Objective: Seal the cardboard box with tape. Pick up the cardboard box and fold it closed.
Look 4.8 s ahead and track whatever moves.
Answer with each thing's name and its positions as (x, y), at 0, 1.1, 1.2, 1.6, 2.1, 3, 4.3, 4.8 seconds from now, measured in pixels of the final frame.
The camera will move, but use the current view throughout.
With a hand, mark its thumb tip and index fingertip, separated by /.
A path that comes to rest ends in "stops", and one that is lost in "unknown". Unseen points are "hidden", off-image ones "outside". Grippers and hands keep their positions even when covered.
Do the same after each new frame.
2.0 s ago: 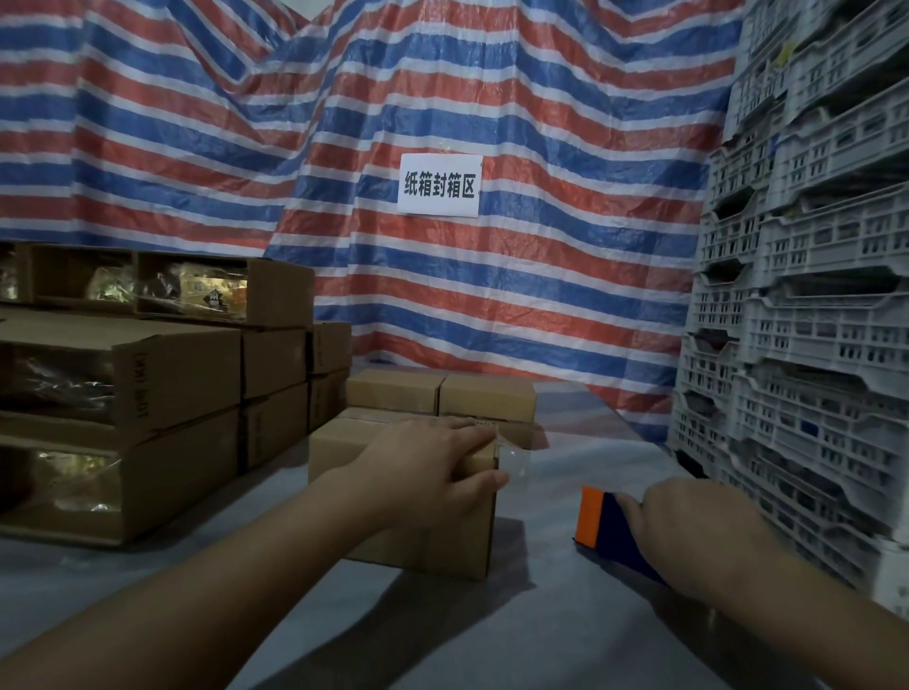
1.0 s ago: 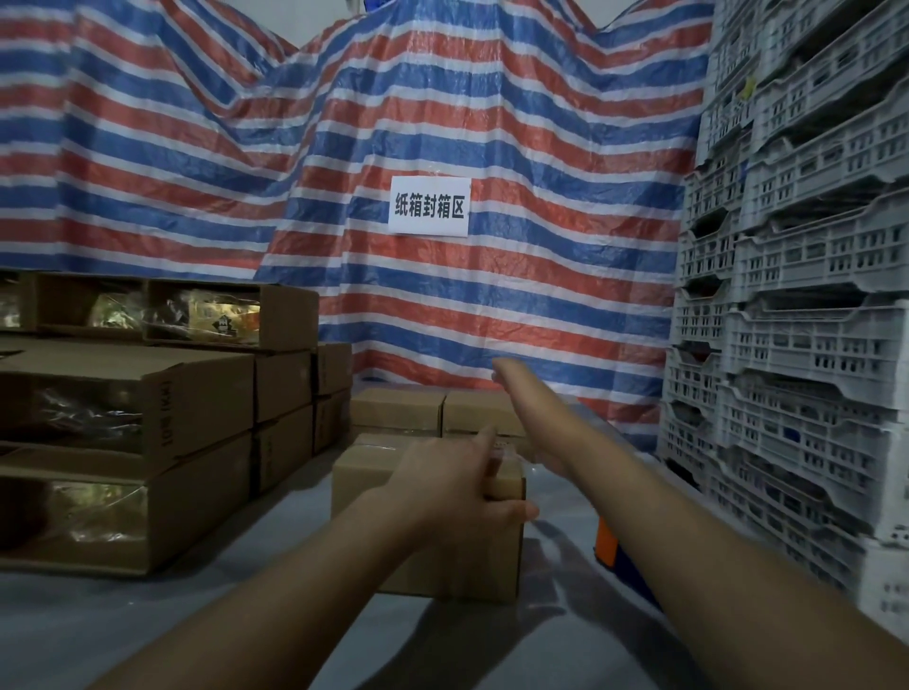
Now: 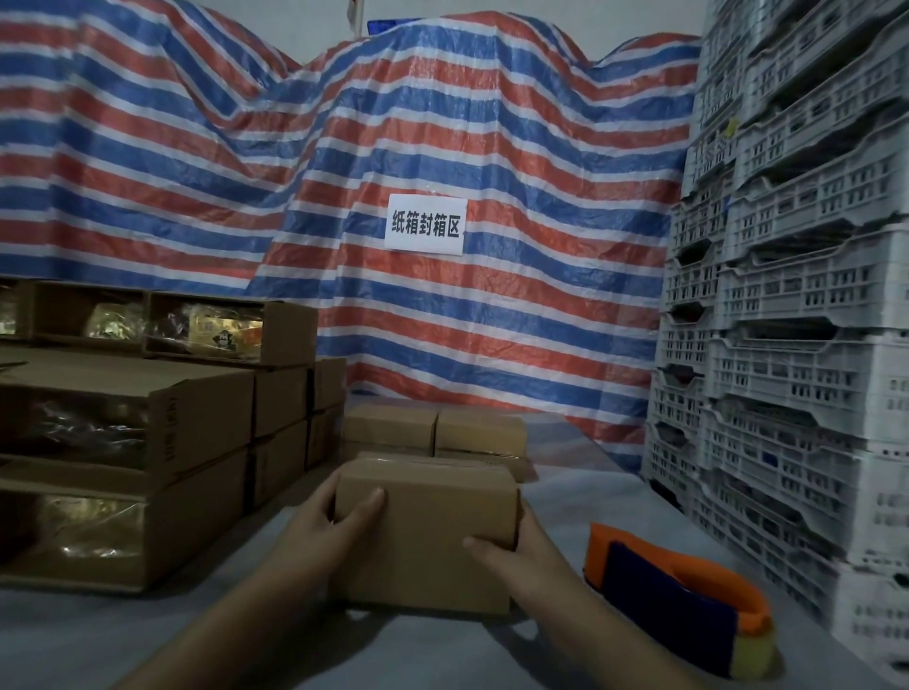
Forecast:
small brown cardboard box: (426, 535) (589, 477) (584, 473) (570, 462) stops
small brown cardboard box with gold packet inside: (230, 330) (230, 330) (230, 330) (230, 330) (230, 330) (230, 330) (259, 345) (263, 345)
left hand: (386, 488)/(379, 462) (568, 429)/(549, 428) (562, 426)/(542, 420) (550, 421)/(526, 431) (531, 412)/(520, 418) (400, 343)/(389, 365) (134, 293)/(141, 277) (159, 317)/(167, 297)
right hand: (455, 533)/(488, 483) (621, 445)/(632, 451) (616, 439)/(627, 449) (600, 427)/(610, 441) (600, 410)/(617, 425) (471, 368)/(482, 402) (237, 308)/(264, 270) (254, 301)/(248, 309)

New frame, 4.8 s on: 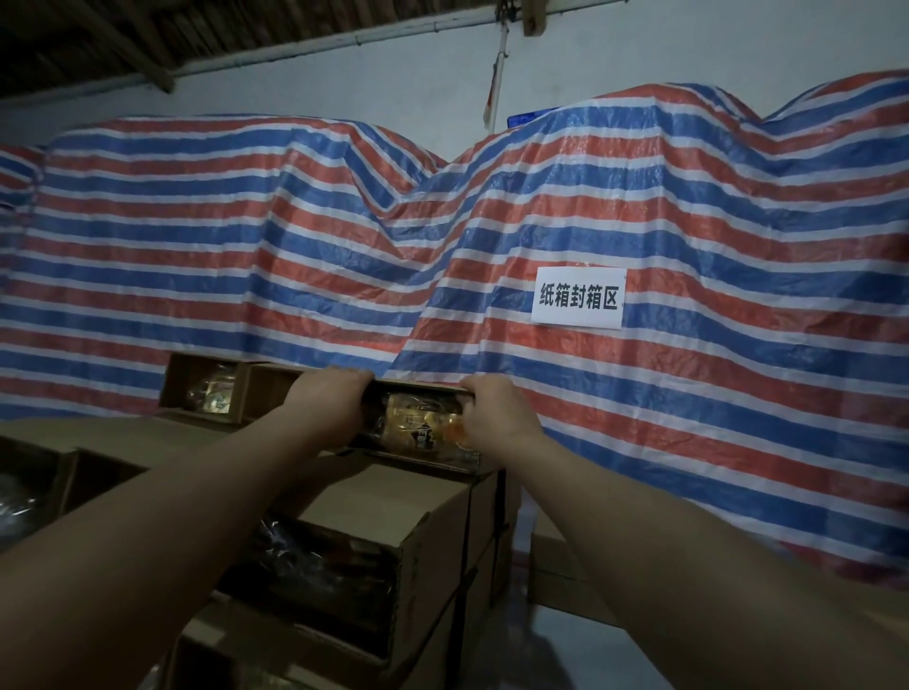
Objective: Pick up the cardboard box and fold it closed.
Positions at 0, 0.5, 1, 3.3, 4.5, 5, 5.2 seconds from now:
small brown cardboard box with gold packet inside: (419, 425) (490, 412) (609, 488) outside outside stops
left hand: (365, 408)/(372, 386) (449, 345)/(448, 338) (663, 392)/(666, 401) (685, 649)/(735, 670) (724, 669)/(738, 652) (755, 679)/(763, 657) outside
right hand: (465, 394)/(456, 402) (569, 343)/(567, 355) (801, 417)/(795, 425) outside outside outside outside

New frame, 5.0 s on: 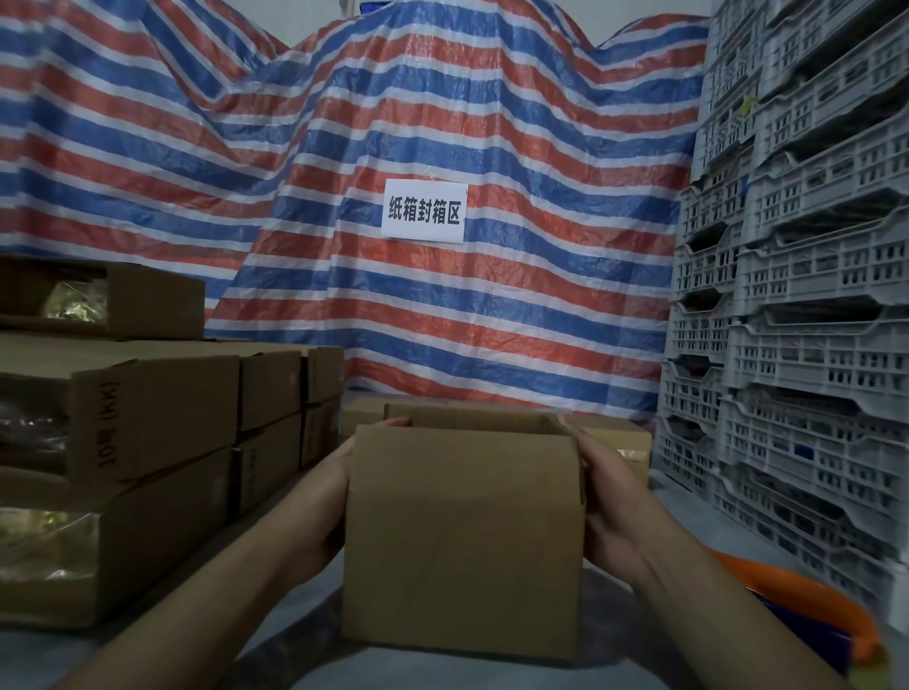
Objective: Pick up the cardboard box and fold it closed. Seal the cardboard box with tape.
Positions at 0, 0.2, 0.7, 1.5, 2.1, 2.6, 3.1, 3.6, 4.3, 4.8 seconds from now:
orange and blue tape dispenser: (795, 619) (795, 619) (795, 619) (795, 619) (795, 619) (795, 619) (795, 619) (795, 619) (707, 598) (692, 522)
small brown cardboard box with gold packet inside: (464, 535) (465, 535) (468, 538) (464, 549) (464, 548) (462, 558) (464, 561) stops
left hand: (404, 436)/(422, 427) (404, 444)/(430, 452) (408, 446)/(432, 476) (404, 451)/(427, 459) (401, 451)/(377, 393) (398, 446)/(415, 451) (440, 425)/(448, 442) (536, 492)/(514, 474) (531, 487)/(506, 483) (484, 408)/(487, 455)
right hand: (552, 411)/(515, 436) (550, 405)/(511, 438) (520, 457)/(521, 486) (534, 446)/(508, 463) (517, 466)/(510, 431) (523, 455)/(496, 442) (519, 463)/(498, 463) (533, 451)/(506, 445) (685, 564)/(724, 590) (675, 459)/(724, 534)

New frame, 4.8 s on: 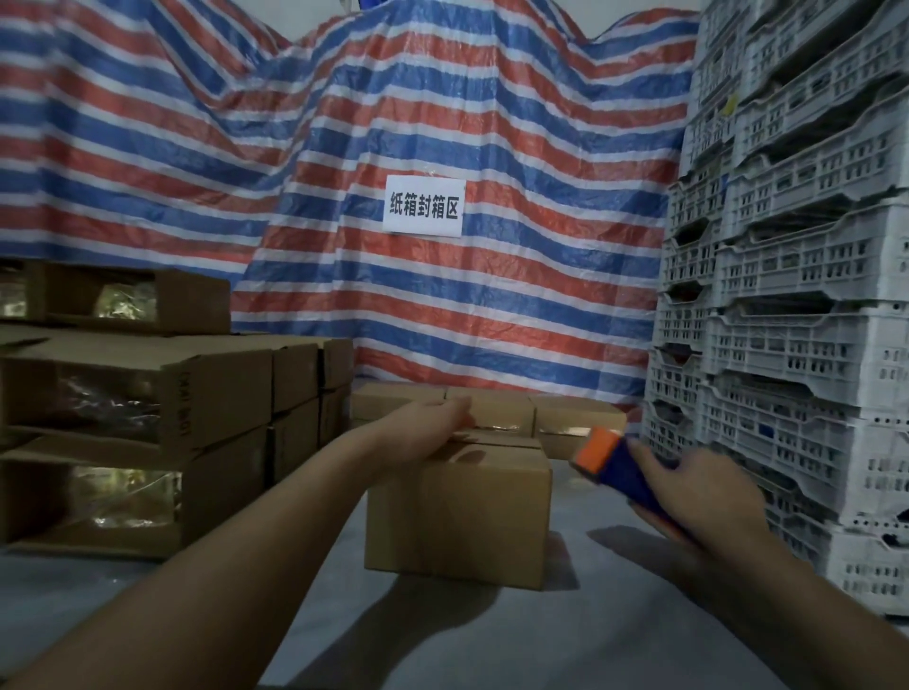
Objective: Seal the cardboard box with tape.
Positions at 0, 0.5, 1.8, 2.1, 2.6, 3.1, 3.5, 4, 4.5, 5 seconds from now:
orange and blue tape dispenser: (639, 481) (507, 391) (513, 396) (504, 397) (505, 394) (510, 403) (520, 408) (529, 410) (551, 415) (551, 418)
left hand: (475, 392)/(478, 429) (410, 351)/(452, 400) (445, 387)/(448, 388) (421, 393)/(424, 394) (429, 407)/(420, 387) (426, 407)/(429, 397) (419, 414)/(425, 406) (418, 412)/(423, 402) (417, 409)/(414, 389) (415, 405)/(414, 402)
right hand: (630, 433)/(667, 492) (482, 327)/(484, 357) (490, 328)/(491, 369) (474, 329)/(480, 363) (476, 330)/(481, 366) (464, 340)/(479, 373) (467, 354)/(488, 386) (466, 358)/(504, 387) (489, 366)/(529, 394) (480, 372)/(524, 397)

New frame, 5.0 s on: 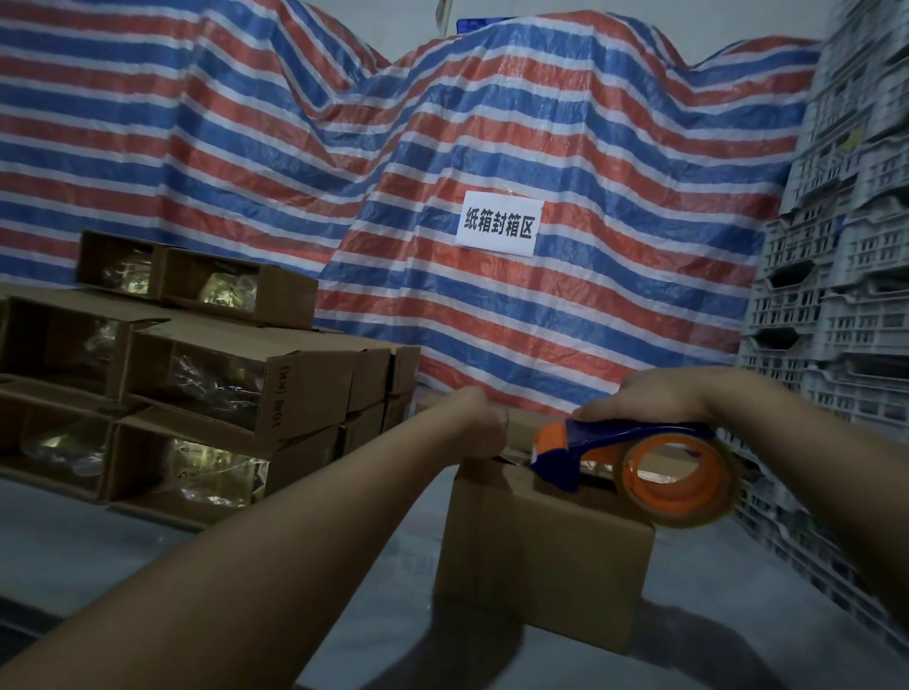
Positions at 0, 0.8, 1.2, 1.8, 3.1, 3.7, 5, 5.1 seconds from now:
orange and blue tape dispenser: (645, 464) (684, 405) (663, 413) (650, 392) (630, 436) (628, 437) (689, 520) (684, 520)
left hand: (493, 427)/(491, 423) (468, 363)/(464, 360) (486, 426)/(457, 358) (494, 457)/(474, 378) (437, 469)/(434, 464) (462, 466)/(442, 483) (586, 446)/(571, 440) (646, 511)/(611, 476)
right hand: (565, 402)/(609, 434) (617, 345)/(653, 388) (603, 353)/(620, 397) (602, 331)/(613, 374) (579, 374)/(590, 412) (583, 373)/(591, 411) (671, 439)/(686, 497) (671, 442)/(676, 494)

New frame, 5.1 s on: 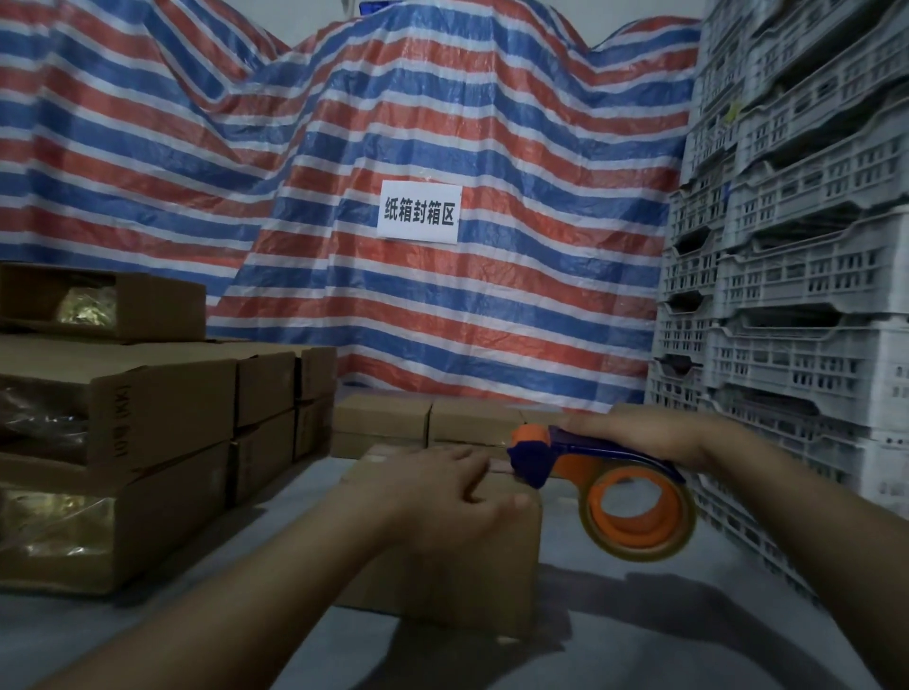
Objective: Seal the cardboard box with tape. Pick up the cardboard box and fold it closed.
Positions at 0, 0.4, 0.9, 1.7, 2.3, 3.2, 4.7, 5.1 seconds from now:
orange and blue tape dispenser: (611, 484) (634, 521) (672, 516) (669, 607) (707, 595) (707, 595) hidden hidden
small brown cardboard box with gold packet inside: (440, 548) (439, 545) (437, 544) (432, 540) (432, 539) (369, 468) (364, 442) (368, 442)
left hand: (529, 488)/(506, 457) (537, 511)/(498, 483) (566, 514)/(558, 458) (554, 561)/(560, 450) (447, 428)/(415, 362) (316, 424)/(314, 442) (301, 427)/(298, 446) (312, 369)/(317, 387)
right hand: (556, 414)/(573, 464) (591, 447)/(585, 463) (605, 448)/(634, 467) (612, 498)/(660, 534) (539, 469)/(535, 490) (406, 433)/(415, 452) (427, 436)/(416, 459) (404, 419)/(398, 432)

